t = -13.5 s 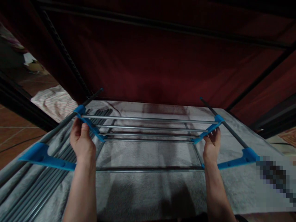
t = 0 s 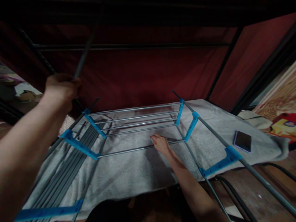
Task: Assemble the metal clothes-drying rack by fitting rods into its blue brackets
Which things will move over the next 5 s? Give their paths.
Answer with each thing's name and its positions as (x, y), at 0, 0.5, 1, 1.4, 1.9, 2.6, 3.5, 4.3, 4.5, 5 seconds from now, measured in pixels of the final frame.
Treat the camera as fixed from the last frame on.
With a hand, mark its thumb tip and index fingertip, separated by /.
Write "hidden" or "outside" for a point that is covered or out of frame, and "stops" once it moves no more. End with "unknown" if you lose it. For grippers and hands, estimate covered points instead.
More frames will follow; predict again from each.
silver metal rod: (85, 55) (137, 108) (132, 137) (136, 137) (136, 142) (140, 145) stops
left hand: (88, 81)/(84, 84) (125, 133)/(126, 132) (121, 144)/(124, 140) (124, 144)/(128, 140) (129, 147)/(132, 143) (131, 149)/(135, 146) (132, 149)/(136, 145) (132, 148)/(137, 146) (132, 148)/(137, 145) (137, 145)/(138, 143)
right hand: (154, 140)/(150, 139) (159, 134)/(154, 132) (164, 127)/(163, 122) (169, 125)/(168, 124) (172, 131)/(172, 133) (174, 133)/(175, 137) (172, 134)/(172, 135) (155, 139)/(155, 139) stops

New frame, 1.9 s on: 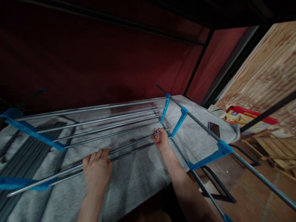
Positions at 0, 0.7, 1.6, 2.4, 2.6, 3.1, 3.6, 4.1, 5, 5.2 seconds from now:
silver metal rod: (116, 150) (122, 153) (122, 153) (119, 153) (118, 153) (121, 151) (120, 145) (126, 139) (124, 135) (124, 135)
left hand: (106, 158)/(110, 152) (110, 161)/(115, 155) (111, 160)/(116, 153) (111, 160)/(118, 154) (111, 159)/(119, 153) (119, 154)/(120, 151) (106, 155)/(108, 149) (115, 150)/(114, 142) (111, 149)/(113, 138) (108, 147)/(112, 135)
right hand: (159, 129)/(159, 132) (162, 132)/(163, 135) (159, 133)/(160, 134) (141, 142)/(141, 142) (142, 141)/(141, 142) (142, 139)/(141, 140) (158, 128)/(157, 129) (167, 120)/(165, 123) (183, 119)/(184, 111) (183, 119)/(184, 111)

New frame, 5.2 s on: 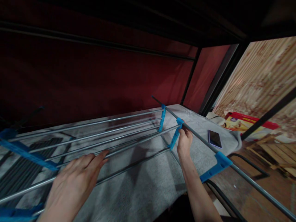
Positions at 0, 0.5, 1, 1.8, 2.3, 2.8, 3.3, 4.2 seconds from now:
metal drying rack with blue brackets: (124, 154) (127, 155) (127, 156) (115, 164) (115, 164) (115, 164) (114, 164) (112, 164)
silver metal rod: (120, 150) (123, 149) (123, 148) (114, 153) (107, 155) (114, 152) (115, 153) (116, 151)
left hand: (102, 166)/(107, 151) (100, 165)/(106, 150) (105, 160)/(109, 150) (104, 160)/(110, 151) outside/(18, 190) outside outside outside
right hand: (180, 130)/(180, 121) (181, 131)/(179, 122) (179, 132)/(178, 124) (143, 146)/(140, 140) (140, 145)/(138, 140) stops

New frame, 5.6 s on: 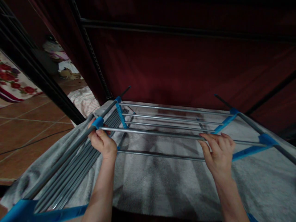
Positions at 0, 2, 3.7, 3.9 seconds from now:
metal drying rack with blue brackets: (166, 146) (163, 147) (164, 142) (164, 140)
silver metal rod: (173, 136) (170, 135) (170, 129) (170, 129)
left hand: (98, 130)/(100, 121) (108, 123)/(109, 125) unknown
right hand: (199, 141)/(199, 135) (123, 134)/(127, 133) (188, 158)/(183, 157) (186, 154)/(182, 151)

